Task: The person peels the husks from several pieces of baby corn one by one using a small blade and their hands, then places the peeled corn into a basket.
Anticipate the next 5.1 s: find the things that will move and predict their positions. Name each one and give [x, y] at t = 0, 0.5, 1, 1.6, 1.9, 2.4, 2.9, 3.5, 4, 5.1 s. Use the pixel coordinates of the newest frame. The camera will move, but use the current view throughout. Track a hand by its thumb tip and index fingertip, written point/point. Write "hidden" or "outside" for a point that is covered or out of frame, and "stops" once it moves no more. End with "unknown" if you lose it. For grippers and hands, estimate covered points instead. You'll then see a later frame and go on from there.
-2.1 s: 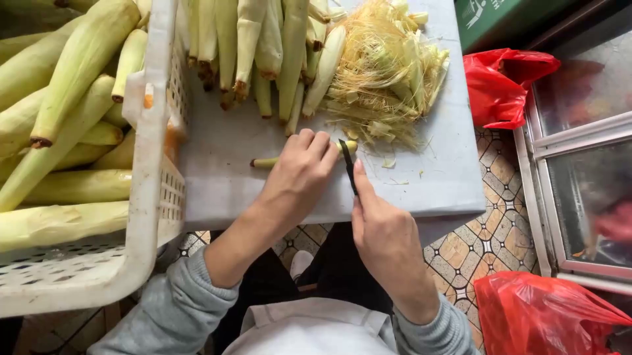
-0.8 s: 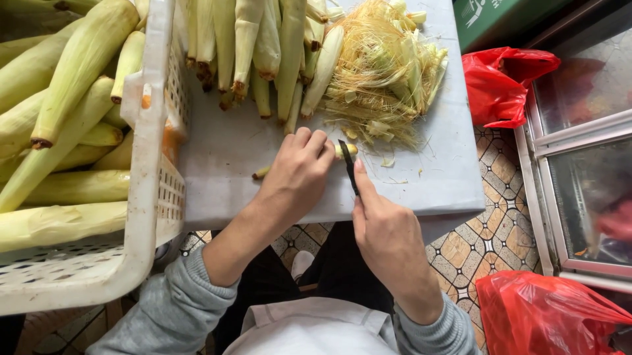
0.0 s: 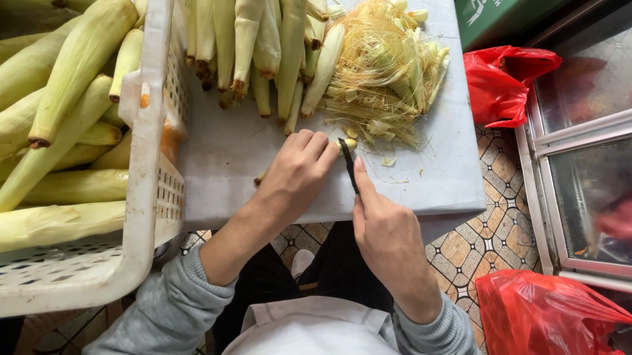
baby corn cob: [305, 161] [304, 159] [302, 153] [348, 152] [368, 200] [381, 210] [373, 190] [376, 133] [368, 143] [366, 136]
black utility knife: [353, 175] [352, 174] [351, 174] [446, 237] [425, 249] [409, 242] [398, 221] [395, 166] [385, 207] [368, 256]
left hand: [330, 154]/[331, 150] [330, 150]/[328, 148] [329, 147]/[327, 137] [350, 163]/[345, 143] [365, 186]/[370, 170] [375, 192]/[379, 179] [372, 170]/[382, 168] [367, 95]/[379, 99] [355, 111]/[373, 112] [353, 105]/[371, 106]
right hand: [362, 199]/[352, 162] [361, 200]/[351, 163] [357, 199]/[349, 163] [443, 245]/[448, 208] [425, 243]/[422, 229] [405, 256]/[405, 229] [392, 237]/[393, 212] [387, 183]/[392, 170] [382, 225]/[380, 217] [369, 266]/[373, 269]

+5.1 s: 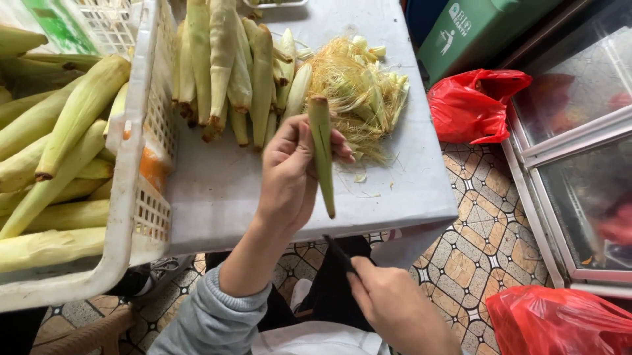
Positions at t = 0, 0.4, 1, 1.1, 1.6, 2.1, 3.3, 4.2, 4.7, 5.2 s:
baby corn cob: [322, 153] [350, 184] [347, 187] [348, 184] [346, 188] [338, 193] [349, 197] stops
black utility knife: [348, 267] [415, 193] [386, 188] [390, 184] [391, 186] [389, 190] [389, 190] [383, 197] [382, 195] [378, 205]
left hand: [307, 127]/[324, 128] [345, 160]/[356, 155] [337, 181]/[340, 177] [353, 192]/[344, 175] [353, 199]/[347, 177] [345, 194]/[337, 167] [349, 210]/[342, 191] [342, 203]/[346, 170] [350, 207]/[350, 176] [342, 202]/[345, 182]
right hand: [349, 277]/[354, 280] [372, 192]/[378, 181] [360, 191]/[361, 181] [362, 190]/[363, 181] [362, 191]/[364, 181] [359, 198]/[360, 185] [356, 200]/[360, 200] [354, 204]/[355, 196] [354, 203]/[357, 207] [354, 206]/[351, 209]

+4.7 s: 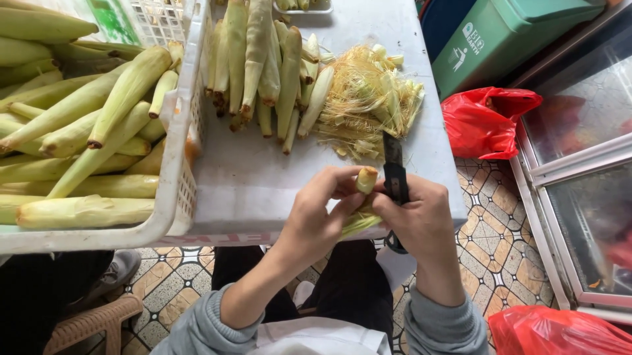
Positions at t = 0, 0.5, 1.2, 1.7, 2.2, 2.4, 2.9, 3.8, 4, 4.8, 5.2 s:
baby corn cob: [363, 187] [361, 185] [335, 154] [289, 103] [360, 94] [372, 101] [368, 107] [367, 113] [328, 70] [383, 114] [394, 122]
black utility knife: [396, 187] [392, 195] [428, 179] [464, 176] [429, 149] [390, 160] [395, 162] [400, 175] [399, 188] [432, 111] [459, 109]
green corn husk: [358, 221] [357, 220] [366, 199] [396, 190] [392, 187] [391, 186] [386, 184] stops
tuft of corn silk: hidden hidden [342, 176] [305, 131] [359, 135] [373, 134] [377, 141] [377, 152] [368, 156] hidden hidden
left hand: [365, 196]/[367, 166] [358, 192]/[362, 173] [339, 159]/[334, 134] [290, 98]/[275, 83] [370, 92]/[354, 68] [389, 96]/[373, 70] [380, 99]/[366, 77] [373, 103]/[365, 82] [324, 66]/[322, 47] [385, 120]/[378, 104] [367, 119]/[373, 101]
right hand: [368, 194]/[372, 198] [369, 195]/[366, 198] [394, 181]/[395, 176] [427, 174]/[433, 168] [410, 135]/[406, 114] [362, 150]/[362, 140] [365, 154]/[364, 160] [373, 162]/[367, 174] [373, 178]/[369, 190] [391, 113]/[394, 94] [416, 106]/[421, 91]

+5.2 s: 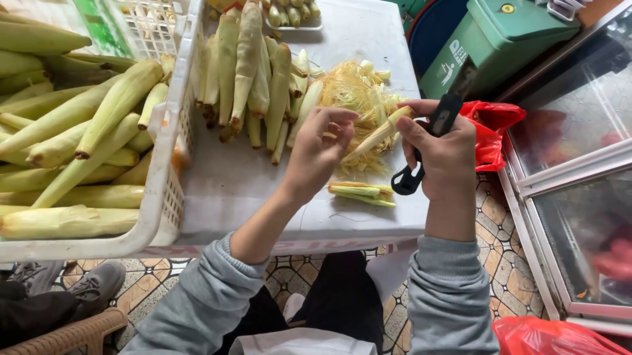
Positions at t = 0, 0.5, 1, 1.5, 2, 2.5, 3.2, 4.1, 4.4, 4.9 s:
baby corn cob: [378, 135] [389, 147] [392, 145] [408, 141] [411, 145] [383, 164] [423, 150] [386, 166] [387, 177] [385, 164]
black utility knife: [439, 123] [444, 136] [436, 141] [470, 144] [466, 150] [435, 143] [474, 151] [430, 177] [425, 186] [422, 159]
green corn husk: [361, 193] [361, 193] [361, 193] [361, 193] [361, 193] [361, 193] [371, 168] hidden hidden [377, 173]
left hand: [353, 131]/[358, 115] [361, 129]/[359, 134] [385, 145]/[384, 154] [364, 136]/[369, 129] [371, 167]/[368, 176] [359, 185]/[354, 193] [352, 161]/[358, 156] [391, 172]/[383, 163] [384, 182]/[385, 171] [383, 176]/[379, 165]
right hand: [399, 120]/[404, 106] [405, 135]/[410, 124] [393, 145]/[403, 134] [447, 126]/[444, 125] [454, 130]/[447, 126] [404, 146]/[404, 137] [458, 132]/[451, 127] [391, 167]/[395, 178] [390, 171]/[401, 187] [387, 158]/[386, 141]

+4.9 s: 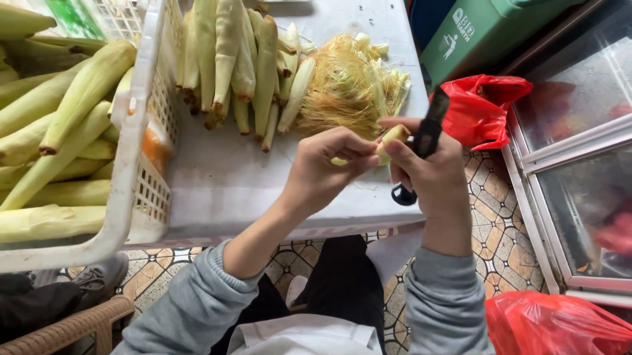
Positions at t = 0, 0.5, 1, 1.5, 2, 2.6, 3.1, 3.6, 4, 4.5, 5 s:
baby corn cob: [383, 148] [402, 146] [411, 137] [412, 137] [460, 173] [411, 124] [411, 133] [422, 134] [421, 137] [419, 143] [426, 132]
black utility knife: [424, 141] [459, 137] [464, 136] [470, 137] [471, 145] [460, 116] [463, 121] [467, 126] [467, 131] [469, 128] [477, 127]
left hand: [381, 160]/[377, 148] [379, 127]/[380, 126] [394, 137]/[386, 110] [354, 102]/[344, 127] [333, 83]/[381, 117] [393, 159]/[372, 149] [378, 155]/[368, 164] [389, 191]/[384, 165] [389, 175]/[388, 175] [390, 167]/[386, 170] [365, 119]/[334, 149]
right hand: [386, 141]/[384, 122] [424, 131]/[419, 122] [434, 123]/[430, 120] [454, 117]/[441, 121] [506, 130]/[454, 133] [450, 94]/[435, 106] [440, 103]/[427, 115] [470, 104]/[435, 109] [469, 109]/[433, 111] [458, 111]/[435, 120] [473, 104]/[445, 114]

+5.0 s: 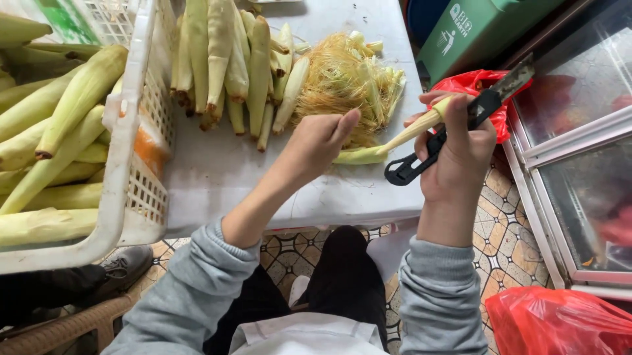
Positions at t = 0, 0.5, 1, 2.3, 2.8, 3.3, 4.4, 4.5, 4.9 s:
baby corn cob: [417, 126] [417, 137] [418, 129] [390, 131] [387, 135] [376, 154] [372, 181] stops
black utility knife: [466, 119] [463, 122] [468, 123] [445, 145] [450, 151] [456, 186] [431, 193] stops
left hand: [357, 115]/[327, 146] [389, 166]/[388, 174] [390, 180]/[384, 158] [385, 139]/[393, 144] [380, 140]/[392, 150] [360, 159]/[385, 152] [357, 184]/[387, 172] stops
right hand: [460, 96]/[435, 107] [458, 96]/[431, 113] [470, 101]/[441, 113] [398, 132]/[406, 132] [408, 134]/[408, 138] [434, 165]/[435, 169] [414, 187]/[412, 184] stops

